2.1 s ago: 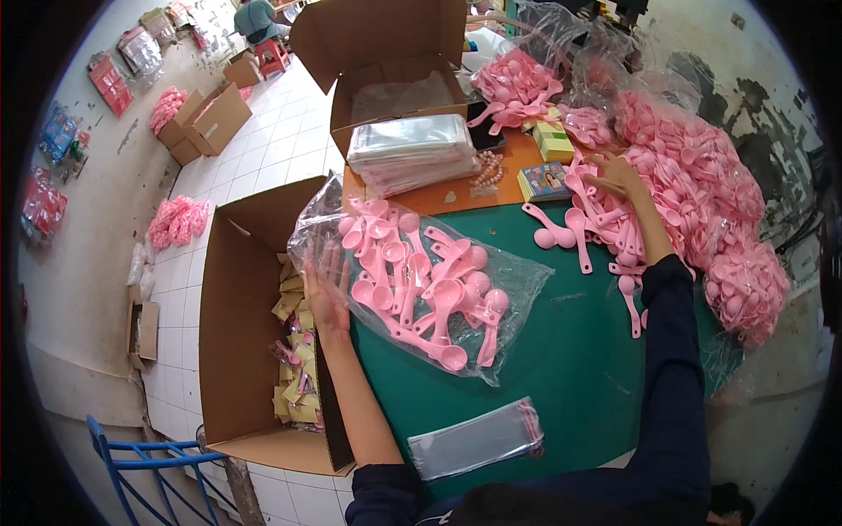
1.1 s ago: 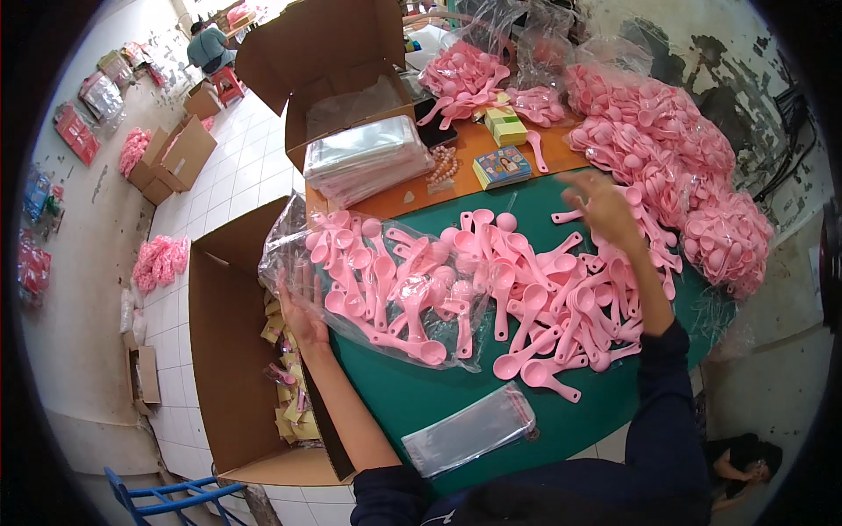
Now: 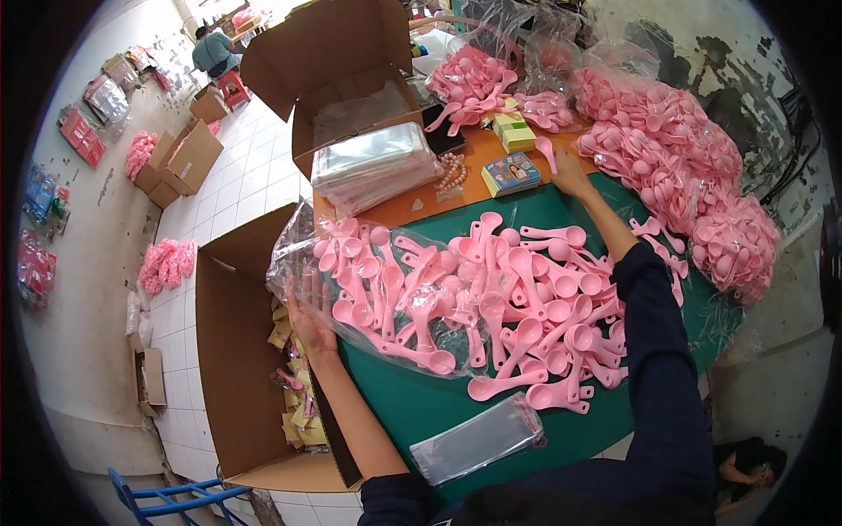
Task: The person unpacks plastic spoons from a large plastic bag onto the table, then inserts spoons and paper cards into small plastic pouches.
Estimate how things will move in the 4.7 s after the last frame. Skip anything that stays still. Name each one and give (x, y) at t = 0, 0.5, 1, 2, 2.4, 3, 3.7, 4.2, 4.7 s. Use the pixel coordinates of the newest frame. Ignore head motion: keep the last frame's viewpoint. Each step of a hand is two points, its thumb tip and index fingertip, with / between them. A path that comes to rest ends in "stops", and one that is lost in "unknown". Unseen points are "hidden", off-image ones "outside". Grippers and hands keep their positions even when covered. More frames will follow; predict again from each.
pile of loose pink plastic spoons: (546, 302) (546, 302) (554, 306) (539, 326) stops
handful of pink spoons: hidden hidden hidden (559, 224) (540, 271) (547, 256) (584, 180) (586, 181) hidden
handful of pink spoons: hidden hidden hidden hidden hidden hidden (534, 239) (540, 242) (568, 172)
right hand: (554, 161)/(555, 156) (647, 219)/(648, 214) (584, 258)/(576, 246) (557, 228)/(541, 230) (536, 271)/(525, 275) (542, 282)/(535, 262) (595, 172)/(600, 168) (547, 256)/(525, 240) (574, 181)/(566, 160)

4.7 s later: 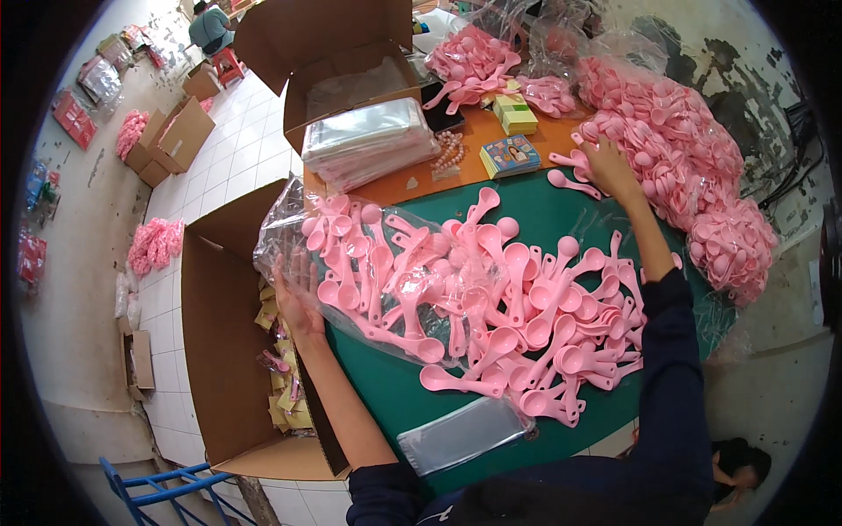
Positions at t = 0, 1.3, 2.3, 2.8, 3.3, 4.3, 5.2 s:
handful of pink spoons: (576, 158) (590, 168) hidden hidden hidden hidden hidden
handful of pink spoons: hidden (539, 281) (581, 152) (575, 161) hidden hidden hidden
handful of pink spoons: hidden hidden (531, 247) (528, 260) (527, 273) (549, 280) (589, 189)
right hand: (582, 167)/(576, 145) (550, 280)/(536, 266) (589, 156)/(596, 140) (559, 275)/(522, 256) (550, 287)/(525, 275) (564, 296)/(559, 287) (591, 194)/(582, 197)

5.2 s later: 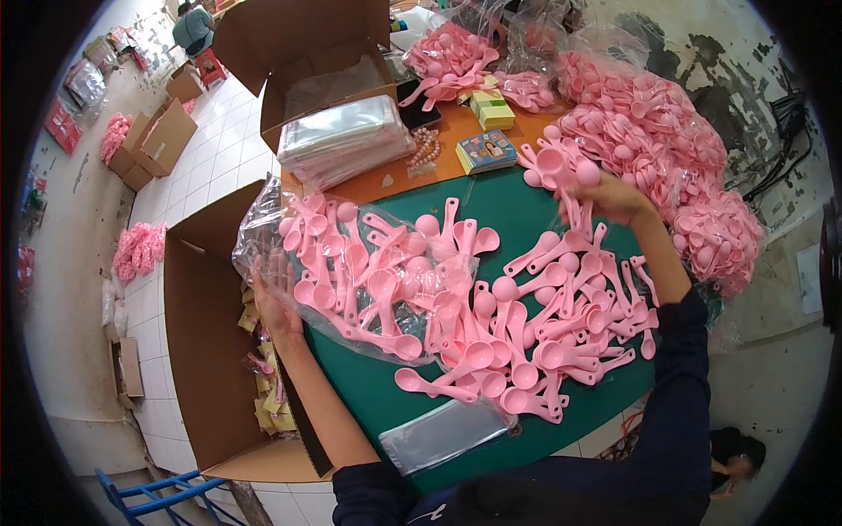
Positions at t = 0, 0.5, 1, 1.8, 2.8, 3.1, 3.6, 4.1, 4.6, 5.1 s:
handful of pink spoons: (567, 183) (556, 146) hidden hidden hidden hidden hidden hidden hidden hidden
handful of pink spoons: (543, 251) (543, 251) (539, 269) (559, 208) hidden hidden hidden hidden hidden hidden
handful of pink spoons: hidden hidden hidden (591, 250) (577, 251) (570, 249) (569, 253) (598, 180) hidden hidden
handful of pink spoons: hidden hidden hidden hidden hidden hidden hidden (578, 277) (578, 277) (570, 259)
right hand: (568, 188)/(560, 192) (562, 268)/(532, 229) (560, 267)/(550, 253) (583, 213)/(569, 207) (590, 261)/(580, 220) (589, 256)/(569, 234) (600, 255)/(587, 240) (605, 188)/(593, 173) (587, 261)/(576, 237) (583, 275)/(580, 256)

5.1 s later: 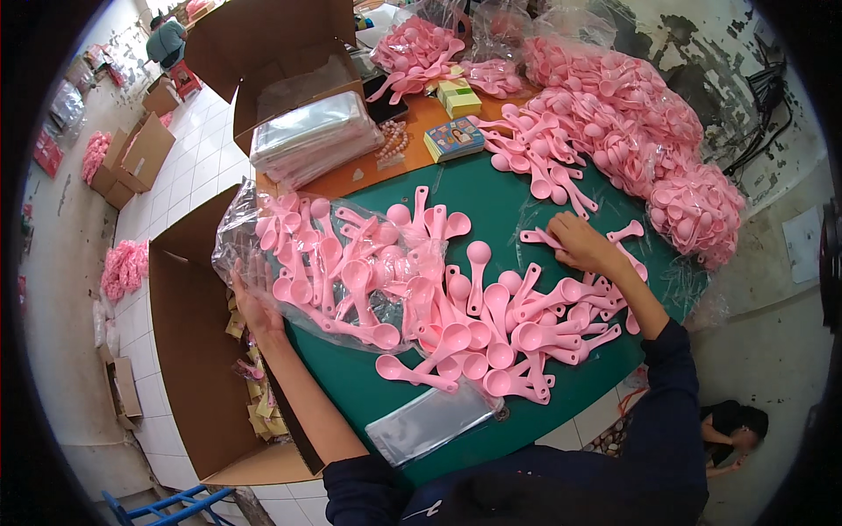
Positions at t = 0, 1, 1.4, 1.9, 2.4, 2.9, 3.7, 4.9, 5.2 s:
handful of pink spoons: (545, 239) (518, 279) (521, 279) (548, 205) (567, 134) hidden hidden hidden hidden
handful of pink spoons: hidden hidden hidden hidden (566, 281) (566, 281) (580, 250) hidden hidden
right hand: (559, 254)/(554, 236) (535, 298)/(527, 272) (542, 283)/(531, 267) (564, 228)/(554, 218) (575, 152)/(568, 125) (585, 261)/(574, 257) (602, 268)/(592, 263) (593, 330)/(576, 301) (582, 305)/(574, 284)

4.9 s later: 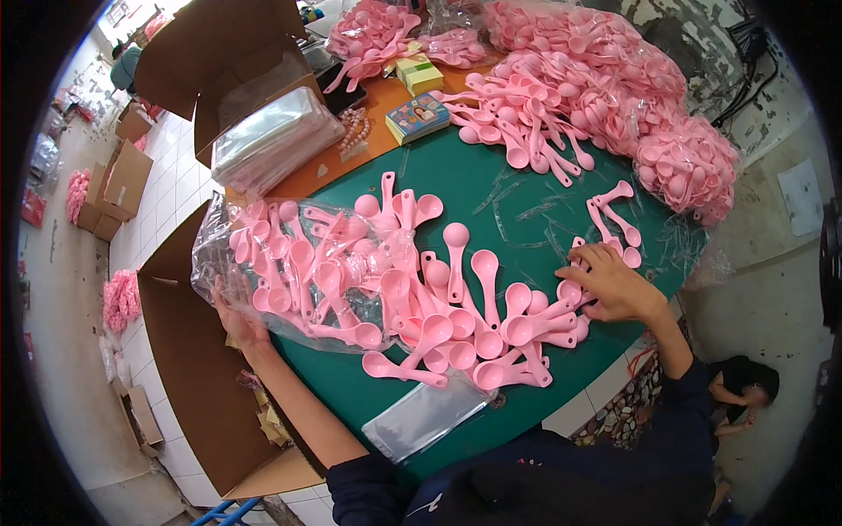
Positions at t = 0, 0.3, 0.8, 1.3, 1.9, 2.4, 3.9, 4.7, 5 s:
handful of pink spoons: (574, 283) (570, 267) (548, 177) hidden hidden hidden hidden hidden hidden
handful of pink spoons: hidden hidden (519, 298) (530, 280) (527, 239) hidden hidden hidden hidden
handful of pink spoons: hidden hidden hidden hidden hidden (526, 312) (534, 256) (539, 126) hidden
right hand: (590, 303)/(569, 275) (577, 277)/(565, 256) (555, 207)/(548, 190) (543, 300)/(529, 278) (535, 242)/(531, 222) (531, 180)/(536, 144) (534, 280)/(526, 258) (537, 153)/(527, 117) (559, 277)/(546, 242)

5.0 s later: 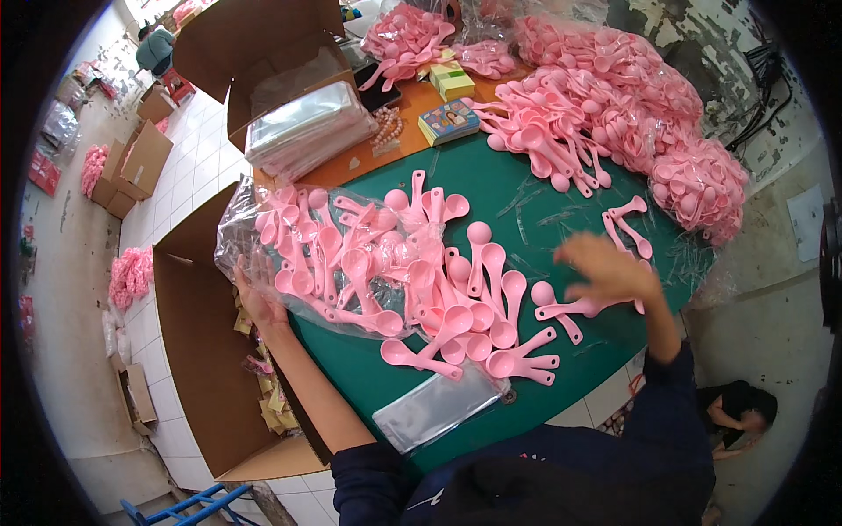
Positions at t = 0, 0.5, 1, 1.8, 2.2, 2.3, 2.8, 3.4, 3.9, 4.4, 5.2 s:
handful of pink spoons: (558, 309) (531, 352) (547, 274) (507, 195) (544, 99) hidden hidden hidden hidden hidden hidden
handful of pink spoons: hidden hidden hidden hidden (515, 315) (515, 315) (515, 316) (523, 293) (521, 277) (591, 120) hidden
right hand: (573, 282)/(564, 247) (545, 362)/(545, 336) (556, 289)/(559, 283) (517, 216)/(527, 198) (544, 118)/(559, 102) (536, 188)/(536, 159) (534, 326)/(503, 310) (528, 288)/(514, 291) (525, 257)/(516, 253) (591, 163)/(586, 117) (622, 257)/(621, 217)

